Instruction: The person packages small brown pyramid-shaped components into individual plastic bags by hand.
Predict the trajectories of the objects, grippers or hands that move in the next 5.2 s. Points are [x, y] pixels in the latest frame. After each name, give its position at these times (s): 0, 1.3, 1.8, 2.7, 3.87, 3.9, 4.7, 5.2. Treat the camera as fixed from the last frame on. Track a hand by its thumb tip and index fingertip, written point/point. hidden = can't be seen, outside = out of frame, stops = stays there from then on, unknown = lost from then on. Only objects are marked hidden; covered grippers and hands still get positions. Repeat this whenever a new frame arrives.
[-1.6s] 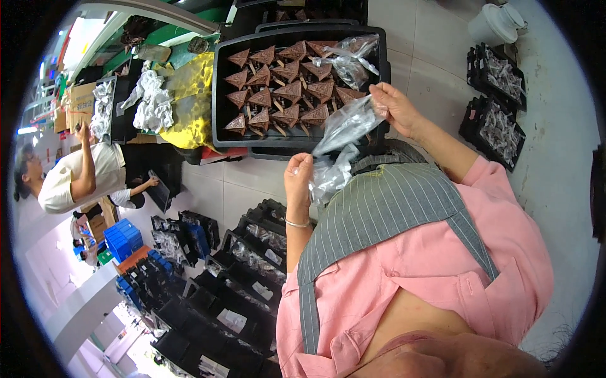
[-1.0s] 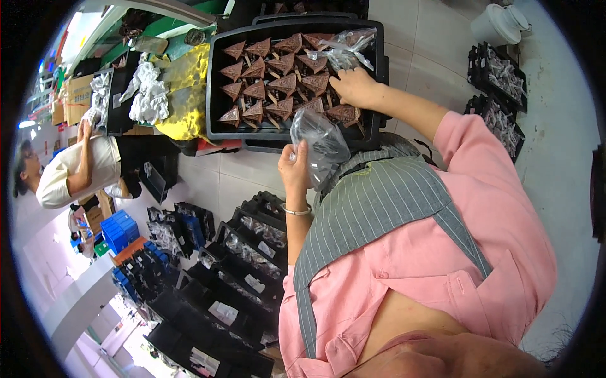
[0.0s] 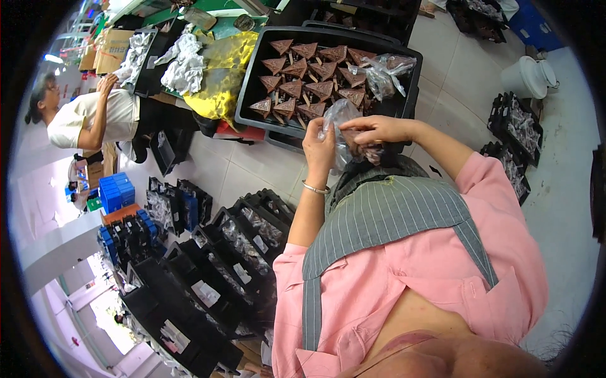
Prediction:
clear plastic bag: [341, 123] [320, 111] [342, 116] [346, 118] [391, 125] [392, 127] [379, 108] [384, 105]
brown pyramid-shaped component: [362, 145] [324, 111] [353, 125] hidden hidden hidden [378, 111] hidden
bunch of clear plastic bags: [341, 159] [299, 142] [324, 145] [338, 141] [379, 155] [380, 157] [371, 140] [364, 156]
left hand: [333, 124]/[327, 122] [293, 117]/[289, 111] [320, 98]/[318, 93] [337, 110]/[333, 107] [381, 116]/[380, 121] [383, 114]/[382, 121] [349, 106]/[351, 106] [336, 133]/[332, 120]
right hand: [359, 145]/[340, 130] [362, 100]/[365, 98] [389, 140]/[401, 130] [359, 134]/[341, 94] [386, 106]/[386, 101] [386, 106]/[388, 100] [405, 100]/[409, 96] [372, 106]/[364, 106]

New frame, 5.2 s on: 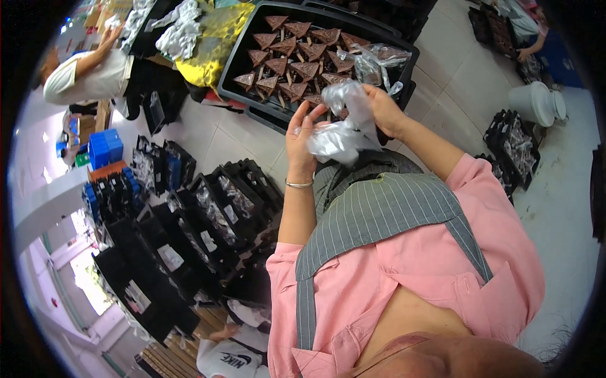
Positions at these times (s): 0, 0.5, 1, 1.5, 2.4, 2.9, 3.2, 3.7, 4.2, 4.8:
clear plastic bag: [348, 102] [330, 117] [322, 128] [314, 141] [306, 140] [330, 132] [335, 150] [306, 160] [303, 156] [328, 135]
brown pyramid-shaped component: [343, 117] [343, 117] [343, 117] [343, 117] [343, 117] hidden hidden hidden [338, 102] [345, 127]
bunch of clear plastic bags: [335, 144] [344, 161] [328, 162] [317, 176] [328, 176] [329, 188] [332, 190] [323, 193] [320, 185] [349, 160]
left hand: [309, 116]/[309, 102] [337, 125]/[326, 116] [300, 138]/[295, 131] [288, 153]/[281, 140] [313, 151]/[310, 149] [297, 167]/[302, 166] [312, 165]/[291, 163] [298, 168]/[299, 173] [293, 164]/[290, 165] [318, 130]/[312, 113]
right hand: [352, 94]/[344, 93] [334, 120]/[334, 116] [334, 135]/[325, 128] [330, 123]/[324, 123] [312, 143]/[318, 146] [341, 85]/[338, 107] [300, 141]/[321, 136] [346, 125]/[323, 119] [347, 110]/[329, 94] [348, 120]/[325, 119]

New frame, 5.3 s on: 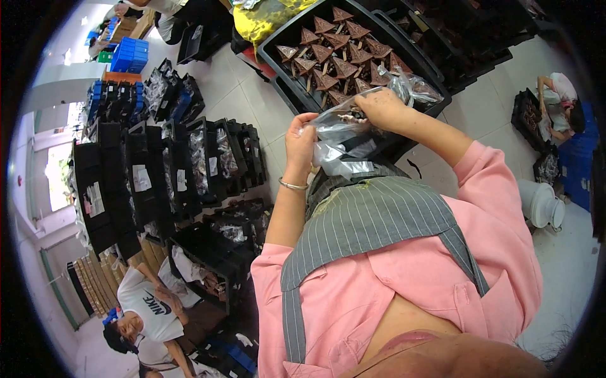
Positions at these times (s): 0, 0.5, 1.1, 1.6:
clear plastic bag: [343, 125] [344, 109] [354, 111] [293, 155]
brown pyramid-shaped component: [356, 115] [344, 118] [350, 118] hidden
bunch of clear plastic bags: [341, 161] [327, 133] hidden hidden
left hand: [314, 126]/[317, 115] [330, 90]/[320, 84] [320, 88]/[312, 84] [319, 131]/[312, 130]
right hand: [364, 113]/[369, 107] [385, 144]/[385, 139] [408, 133]/[408, 120] [329, 144]/[311, 116]

